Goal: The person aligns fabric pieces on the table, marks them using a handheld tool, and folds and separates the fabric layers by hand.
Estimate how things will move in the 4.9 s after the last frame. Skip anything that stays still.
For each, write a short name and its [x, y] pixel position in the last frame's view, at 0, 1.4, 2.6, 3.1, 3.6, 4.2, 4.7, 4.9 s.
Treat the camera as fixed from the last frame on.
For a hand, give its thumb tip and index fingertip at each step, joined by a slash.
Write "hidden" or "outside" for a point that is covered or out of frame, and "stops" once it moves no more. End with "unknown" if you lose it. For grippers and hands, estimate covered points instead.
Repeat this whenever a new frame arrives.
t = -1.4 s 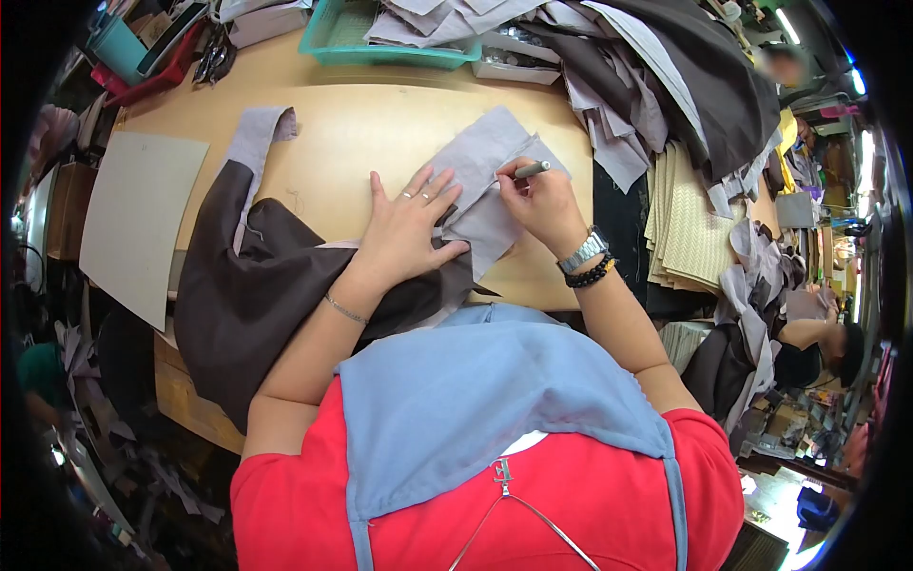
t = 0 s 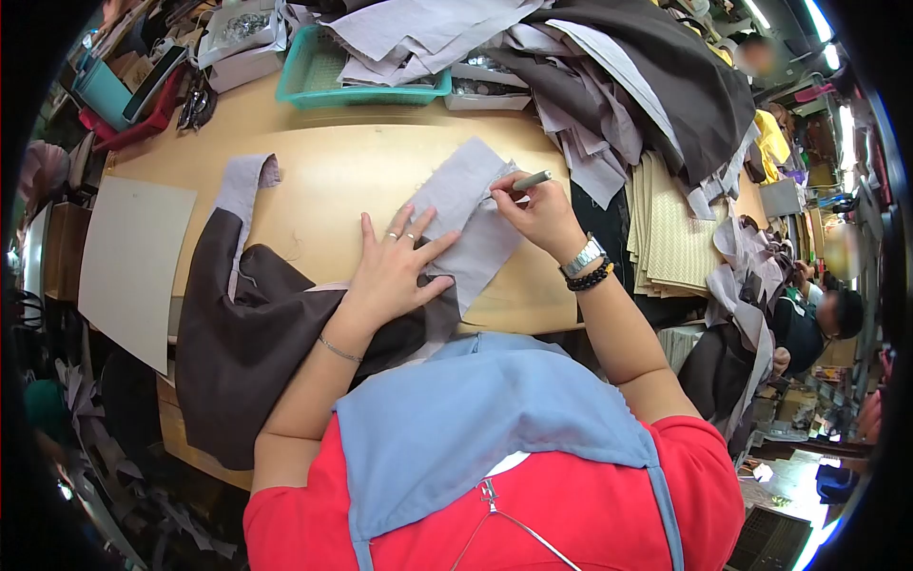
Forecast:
gray pen-shaped marking tool: [525, 183] [513, 178] [566, 164] [547, 175] [536, 178] [553, 148] [585, 185] [597, 199]
right hand: [497, 196]/[496, 193] [498, 191]/[498, 187] [537, 169]/[536, 164] [524, 174]/[524, 170] [512, 186]/[512, 183] [541, 154]/[541, 151] [596, 224]/[606, 228] [597, 212]/[610, 209]

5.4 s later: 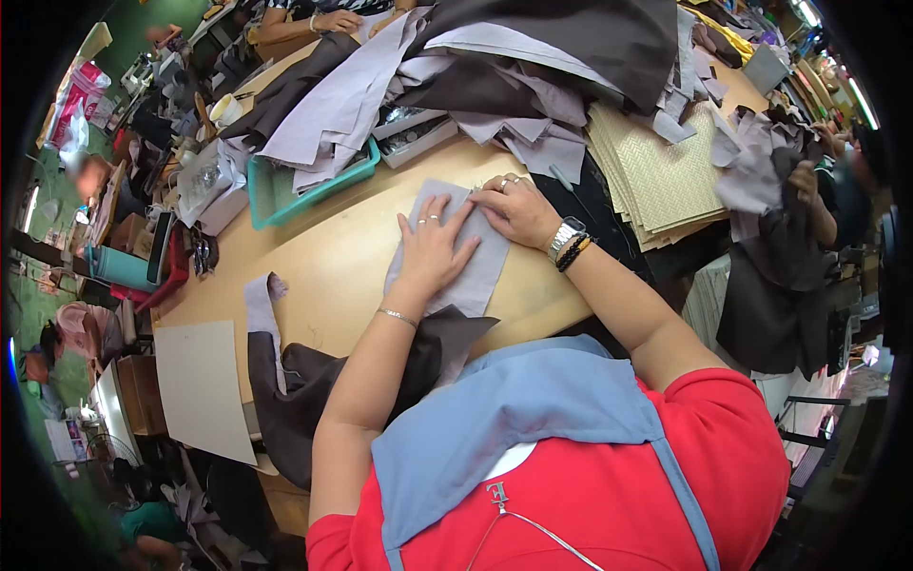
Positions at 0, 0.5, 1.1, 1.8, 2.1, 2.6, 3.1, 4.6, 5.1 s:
left hand: [476, 241]/[467, 202] [476, 241]/[465, 203] [463, 289]/[449, 252] [455, 304]/[441, 272] [455, 306]/[441, 274] [446, 319]/[433, 290] [435, 332]/[424, 309] [427, 330]/[423, 309] [428, 330]/[424, 308]
right hand: [487, 212]/[477, 199] [486, 213]/[475, 201] [487, 219]/[469, 204] [490, 233]/[462, 221] [486, 249]/[455, 234] [477, 274]/[446, 258] [466, 295]/[436, 284] [474, 270]/[457, 240] [463, 320]/[442, 278]

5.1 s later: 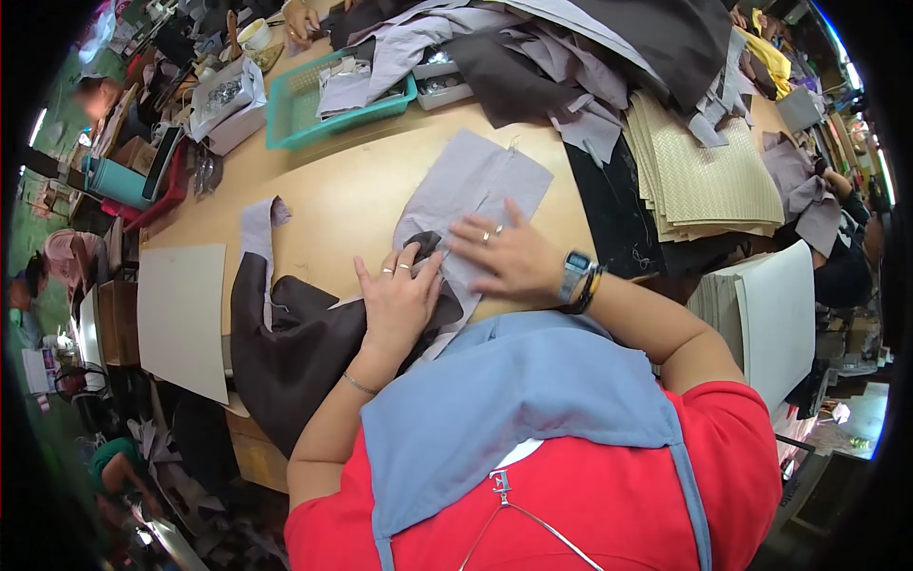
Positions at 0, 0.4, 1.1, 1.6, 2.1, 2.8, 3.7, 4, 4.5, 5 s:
dark brown and lavender sewn fabric piece: [337, 317] [336, 319] [337, 169] [380, 158] [365, 175] [378, 180] [374, 206] [383, 208] [387, 213] [399, 218]
left hand: [436, 279]/[437, 255] [435, 280]/[425, 245] [142, 155]/[173, 115] [373, 257]/[363, 232] [426, 252]/[424, 238] [431, 204]/[458, 175] [434, 215]/[461, 191] [443, 208]/[469, 186] [460, 211]/[476, 190] [482, 199]/[490, 190]
right hand: [475, 274]/[461, 227] [505, 202]/[508, 162] [457, 270]/[452, 238] [508, 190]/[511, 160] [490, 200]/[469, 175] [493, 238]/[482, 182] [474, 215]/[478, 207] [494, 210]/[497, 186] [510, 204]/[508, 179] [522, 187]/[517, 170]

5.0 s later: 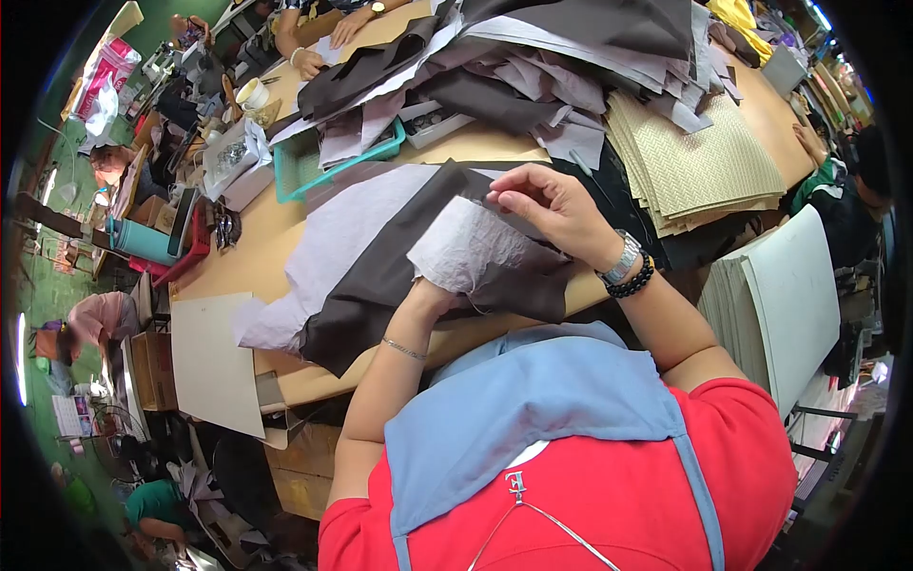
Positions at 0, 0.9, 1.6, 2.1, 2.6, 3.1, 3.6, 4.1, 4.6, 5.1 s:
dark brown and lavender sewn fabric piece: [399, 254] [389, 252] [385, 246] [384, 247] [390, 246] [385, 248] [386, 249] [363, 257] [393, 267] [213, 349]
left hand: [474, 227]/[483, 216] [353, 231]/[364, 206] [380, 252]/[416, 265] [404, 217]/[439, 198] [428, 232]/[425, 202] [399, 224]/[462, 208] [454, 235]/[467, 220] [416, 215]/[401, 191] [478, 271]/[480, 246] [120, 446]/[109, 408]
right hand: [502, 211]/[496, 195] [521, 242]/[528, 240] [476, 218]/[464, 216] [479, 255]/[464, 233] [480, 215]/[485, 177] [487, 225]/[483, 213] [508, 217]/[506, 203] [480, 271]/[485, 234] [479, 107]/[434, 59] unknown

